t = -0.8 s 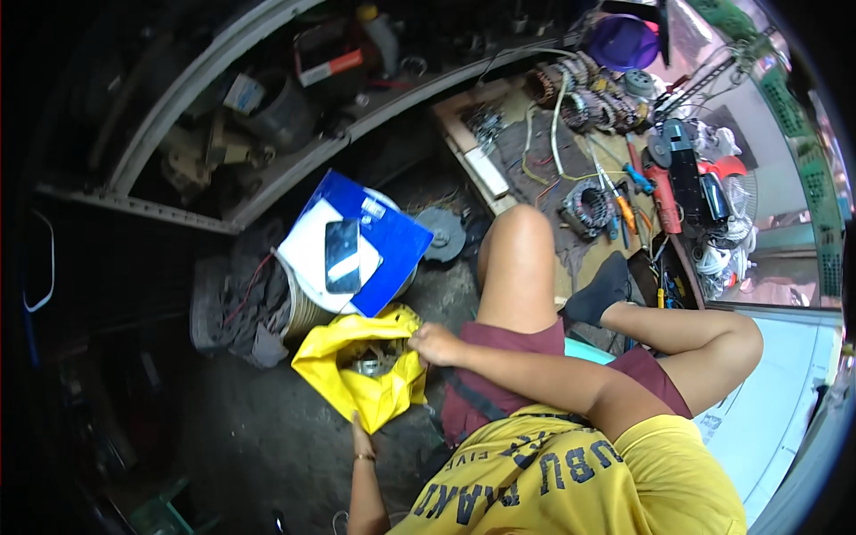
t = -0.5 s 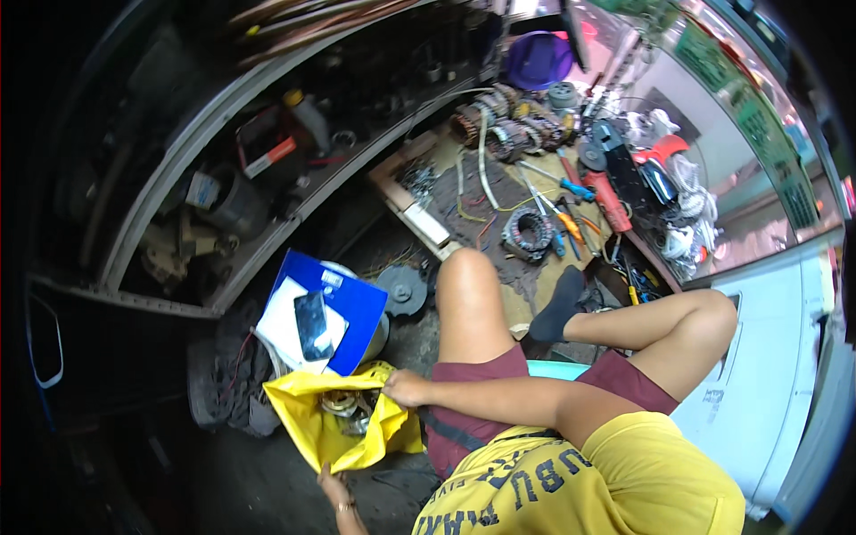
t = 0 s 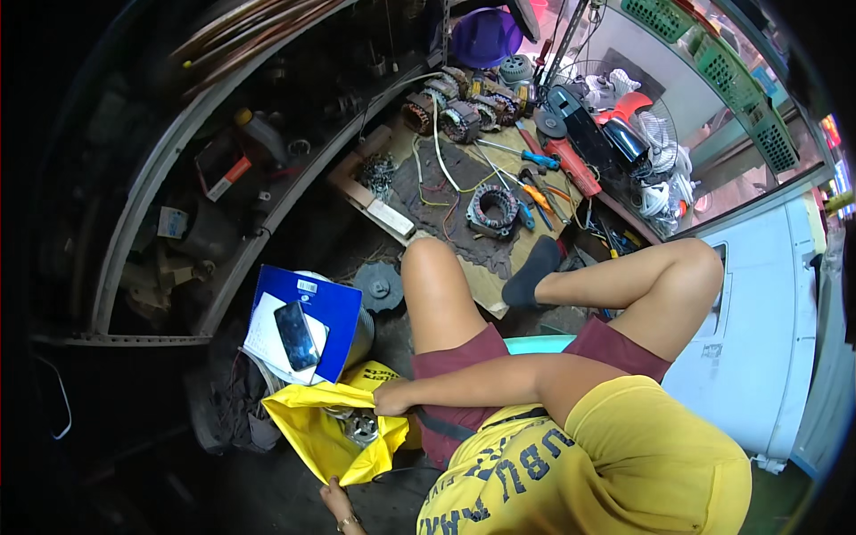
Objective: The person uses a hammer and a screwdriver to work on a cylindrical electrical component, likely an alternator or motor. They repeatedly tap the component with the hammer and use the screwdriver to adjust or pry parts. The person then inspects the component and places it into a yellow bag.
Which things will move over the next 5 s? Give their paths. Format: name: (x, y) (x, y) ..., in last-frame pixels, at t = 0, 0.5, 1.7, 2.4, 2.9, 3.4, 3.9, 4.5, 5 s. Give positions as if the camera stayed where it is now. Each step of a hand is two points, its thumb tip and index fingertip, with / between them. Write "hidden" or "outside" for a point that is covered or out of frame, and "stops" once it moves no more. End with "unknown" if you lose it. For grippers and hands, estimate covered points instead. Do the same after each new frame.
yellow plastic bag: (337, 428) (340, 423) (345, 353) stops
ring-shaped wound stator: (492, 210) (492, 210) (510, 129) (454, 65) stops
left hand: (331, 476)/(341, 488) (341, 461)/(343, 462) (304, 342)/(263, 337) (328, 335)/(306, 341) (329, 337)/(311, 328) (336, 243)/(331, 237) (312, 215)/(303, 214) (323, 206)/(313, 207) (304, 245)/(300, 255)
right hand: (377, 414)/(387, 412) (447, 238)/(452, 215) (511, 93)/(507, 103) (449, 44)/(454, 53) (459, 58)/(468, 56) (408, 174)/(402, 154) (410, 178)/(406, 157) stops

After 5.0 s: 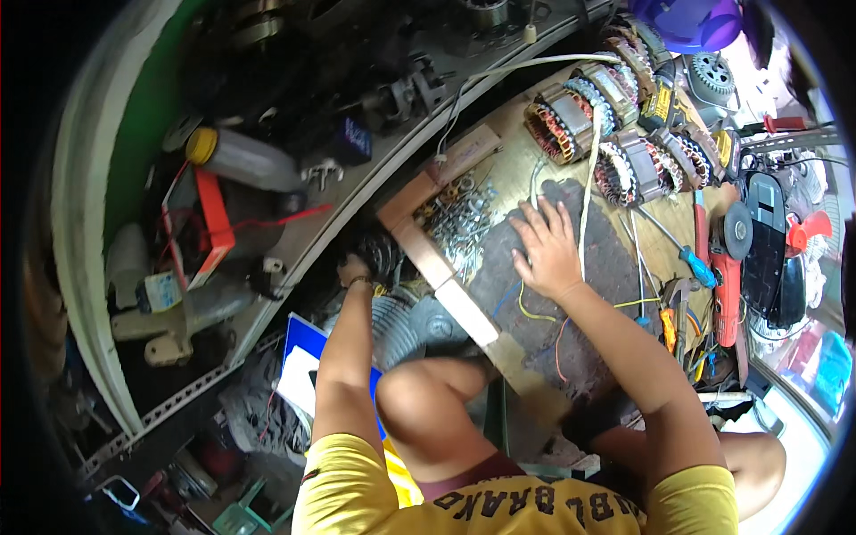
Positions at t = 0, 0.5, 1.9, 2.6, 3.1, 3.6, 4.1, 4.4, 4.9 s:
silver electric motor with wires: (374, 254) (363, 283) (575, 326) (548, 326) (544, 316) (567, 342) (568, 353) (560, 313) (559, 309)
red-handled knife: (700, 223) (700, 223) (700, 223) (700, 223) (700, 223) (700, 223) (700, 223) (703, 216) (694, 207)
left hand: (352, 248)/(347, 254) (335, 300)/(348, 280) (559, 330)/(558, 299) (510, 297)/(525, 275) (513, 267)/(511, 265) (565, 375)/(578, 357) (519, 377)/(554, 368) (540, 374)/(533, 355) (572, 321)/(522, 316)
right hand: (517, 254)/(515, 222) (511, 250)/(511, 218) (608, 342)/(591, 331) (591, 354)/(571, 347) (574, 365)/(576, 351) (576, 364)/(580, 347) (644, 332)/(642, 322) (693, 241)/(697, 228) (695, 217)/(695, 218)

